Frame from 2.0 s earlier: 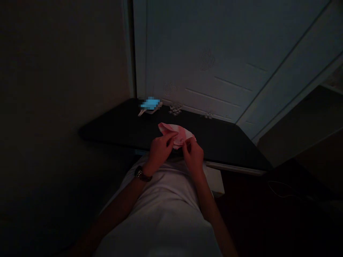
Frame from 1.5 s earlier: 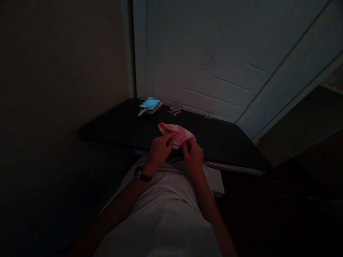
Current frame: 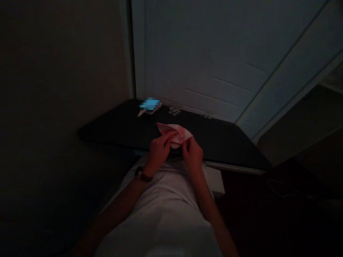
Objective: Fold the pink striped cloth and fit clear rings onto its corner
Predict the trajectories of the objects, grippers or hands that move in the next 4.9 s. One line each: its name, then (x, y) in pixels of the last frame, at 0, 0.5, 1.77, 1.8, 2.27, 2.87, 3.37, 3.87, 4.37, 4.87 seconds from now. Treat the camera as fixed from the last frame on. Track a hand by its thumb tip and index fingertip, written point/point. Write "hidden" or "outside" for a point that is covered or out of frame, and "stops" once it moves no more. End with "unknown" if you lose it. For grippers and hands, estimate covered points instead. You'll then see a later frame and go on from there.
pink and white striped cloth: (177, 134) (178, 134) (173, 131) (172, 131) (178, 116) (179, 114) (179, 118) (185, 118) (189, 113) (186, 117)
clear plastic ring clip: hidden hidden hidden hidden (177, 95) (180, 80) (175, 89) (174, 90) (188, 93) (187, 93)
left hand: (172, 138)/(178, 133) (173, 141)/(179, 135) (177, 117)/(175, 109) (176, 116)/(174, 108) (176, 92)/(175, 83) (183, 82)/(184, 70) (175, 88)/(178, 89) (173, 89)/(172, 92) (186, 89)/(183, 90) (184, 92)/(181, 93)
right hand: (185, 142)/(185, 144) (186, 142)/(186, 145) (179, 119)/(178, 120) (178, 117)/(177, 119) (183, 95)/(182, 94) (181, 113)/(178, 104) (202, 106)/(195, 108) (214, 102)/(209, 106) (207, 92)/(200, 98) (199, 105)/(197, 101)

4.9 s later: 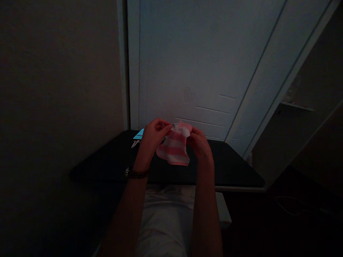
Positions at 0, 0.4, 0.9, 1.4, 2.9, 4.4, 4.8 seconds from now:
pink and white striped cloth: (176, 146) (176, 147) (182, 153) (181, 150) (176, 149) (178, 152) (185, 155)
left hand: (172, 126)/(170, 126) (178, 128)/(176, 127) (184, 132)/(185, 130) (181, 128)/(180, 134) (175, 125)/(173, 132) (176, 133)/(176, 135) (177, 135)/(176, 141)
right hand: (186, 134)/(184, 131) (184, 126)/(181, 124) (192, 122)/(187, 133) (196, 121)/(189, 132) (179, 133)/(178, 129) (185, 131)/(182, 133) (185, 132)/(182, 134)

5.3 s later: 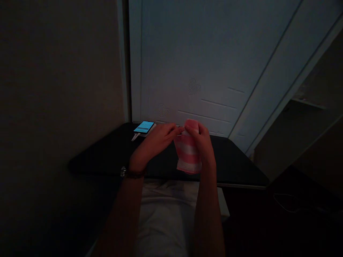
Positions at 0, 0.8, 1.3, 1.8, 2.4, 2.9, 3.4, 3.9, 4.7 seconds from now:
pink and white striped cloth: (188, 148) (181, 158) (186, 153) (179, 152) (182, 150) (187, 150) stops
clear plastic ring clip: (180, 130) (177, 129) (179, 129) (177, 124) (184, 126) (185, 123) (188, 122) stops
left hand: (182, 131)/(176, 139) (182, 132)/(172, 139) (183, 134)/(174, 141) (182, 127)/(172, 136) (185, 134)/(181, 128) (181, 125)/(182, 124) (186, 128)/(188, 119) (187, 128)/(185, 123) (186, 126)/(185, 123)
right hand: (188, 128)/(187, 127) (189, 130)/(189, 131) (191, 126)/(190, 127) (191, 125)/(186, 124) (193, 123)/(189, 127) (196, 122)/(193, 126) (201, 121)/(196, 124) stops

